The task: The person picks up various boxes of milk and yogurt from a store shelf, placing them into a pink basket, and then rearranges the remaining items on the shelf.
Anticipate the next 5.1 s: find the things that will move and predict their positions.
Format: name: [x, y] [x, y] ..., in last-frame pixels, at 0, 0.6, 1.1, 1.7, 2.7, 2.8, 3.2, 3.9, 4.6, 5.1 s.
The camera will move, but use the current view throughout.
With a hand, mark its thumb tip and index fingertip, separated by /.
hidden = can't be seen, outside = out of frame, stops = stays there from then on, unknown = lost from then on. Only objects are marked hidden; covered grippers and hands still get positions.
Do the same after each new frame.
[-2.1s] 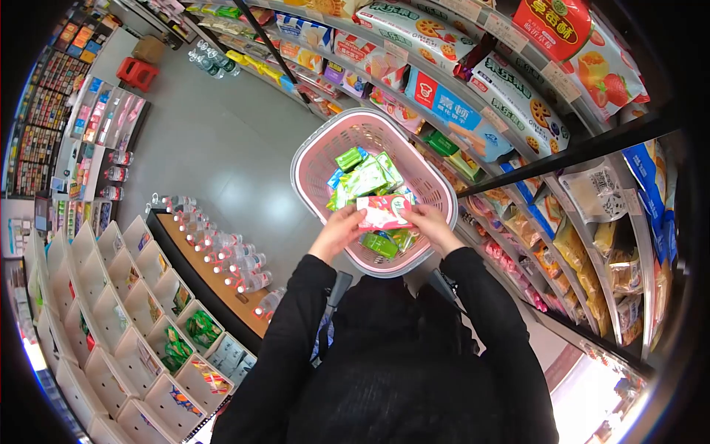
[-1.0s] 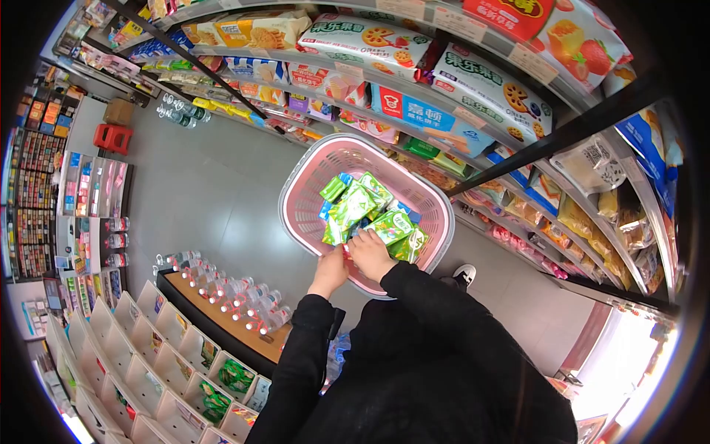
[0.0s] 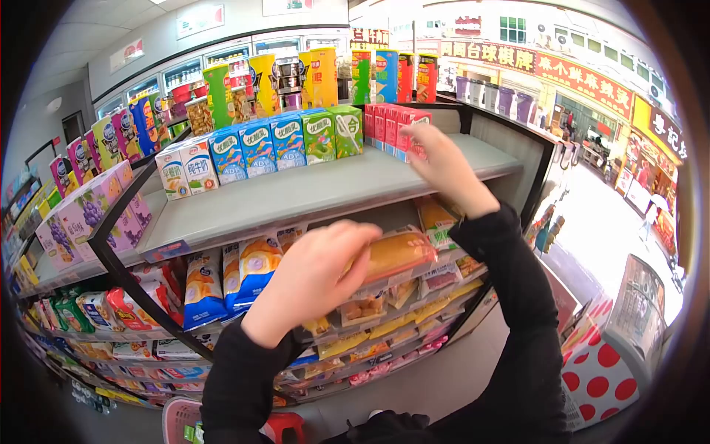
pink strawberry yogurt drink carton: [415, 135] [426, 139] [327, 258] outside [211, 420] [205, 418] stops
pink strawberry yogurt drink carton: hidden [403, 127] [403, 127] [403, 127] [403, 127] [403, 127] [403, 127] [402, 131] [385, 114] [217, 401]
left hand: [363, 260]/[372, 240] [409, 181]/[410, 162] [306, 287]/[289, 254] outside [201, 418]/[202, 411] [203, 419]/[202, 411] [239, 400]/[244, 385] [347, 169]/[357, 150] [350, 176]/[341, 132] [210, 414]/[196, 392]
right hand: [413, 157]/[405, 134] [438, 138]/[432, 116] [376, 261]/[347, 230] outside/[228, 440] [228, 425]/[219, 416] [237, 430]/[229, 423] [277, 379]/[267, 369] [413, 121]/[403, 107] [409, 116]/[400, 93] [229, 410]/[205, 391]

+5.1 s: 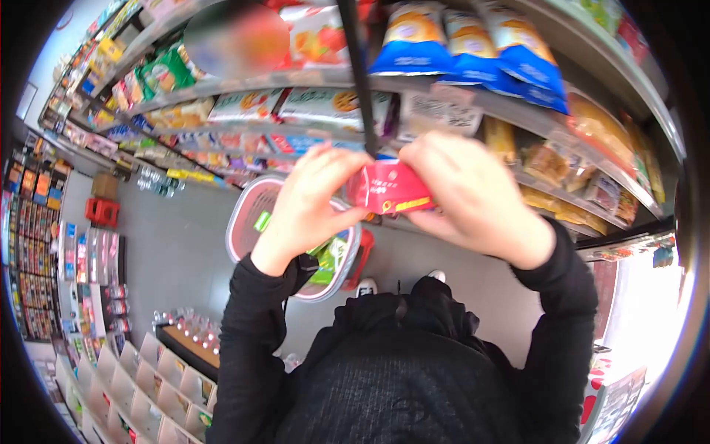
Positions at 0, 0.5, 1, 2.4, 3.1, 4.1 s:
pink strawberry yogurt drink carton: [394, 188] [301, 249] [313, 214] [334, 225] stops
left hand: [362, 206]/[368, 164] [309, 264]/[299, 242] [309, 225]/[309, 209] [453, 250]/[454, 229] [408, 262]/[404, 247] [320, 233]/[297, 217]
right hand: [421, 208]/[412, 162] [314, 252]/[306, 237] [324, 225]/[322, 209] [493, 279]/[491, 262] [444, 263]/[438, 249] [367, 236]/[357, 223]

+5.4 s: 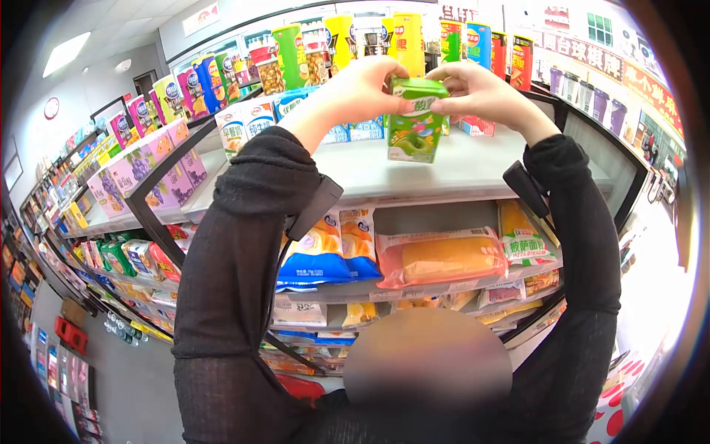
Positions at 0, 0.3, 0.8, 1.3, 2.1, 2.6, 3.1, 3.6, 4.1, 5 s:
pink strawberry yogurt drink carton: [224, 413] [224, 413] [224, 413] [224, 413] [224, 413] [224, 413] [223, 409] [209, 409] [216, 386] [534, 368]
left hand: [409, 109]/[405, 78] [402, 110]/[394, 85] [397, 108]/[390, 89] [396, 107]/[391, 86] [376, 118]/[377, 89] [275, 390]/[275, 383] [235, 415]/[224, 406] [218, 414]/[208, 406] [222, 402]/[217, 367] [532, 356]/[556, 307]
right hand: [432, 107]/[426, 86] [426, 108]/[418, 87] [417, 106]/[417, 94] [415, 109]/[414, 90] [425, 120]/[410, 86] [318, 383]/[311, 374] [252, 402]/[250, 397] [256, 404]/[255, 399] [237, 412]/[232, 375] [546, 381]/[509, 310]

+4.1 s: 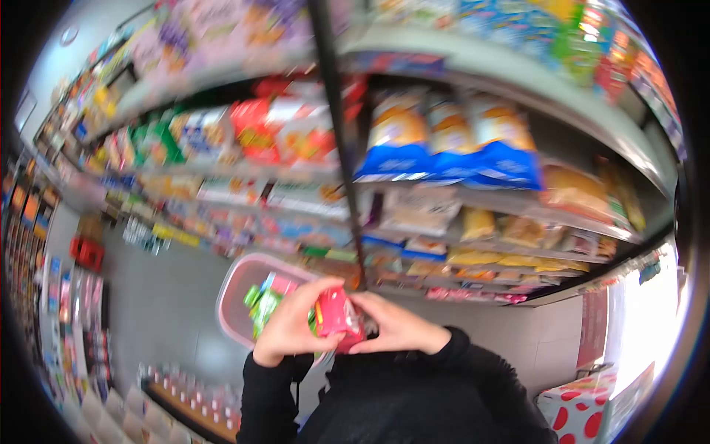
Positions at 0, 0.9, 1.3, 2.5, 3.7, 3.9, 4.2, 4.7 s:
pink strawberry yogurt drink carton: [337, 316] hidden hidden [626, 98] [624, 95] [621, 92] [621, 92] hidden
left hand: [342, 339]/[339, 287] [666, 281]/[673, 253] unknown
right hand: [355, 349]/[347, 296] [655, 311]/[644, 249] unknown

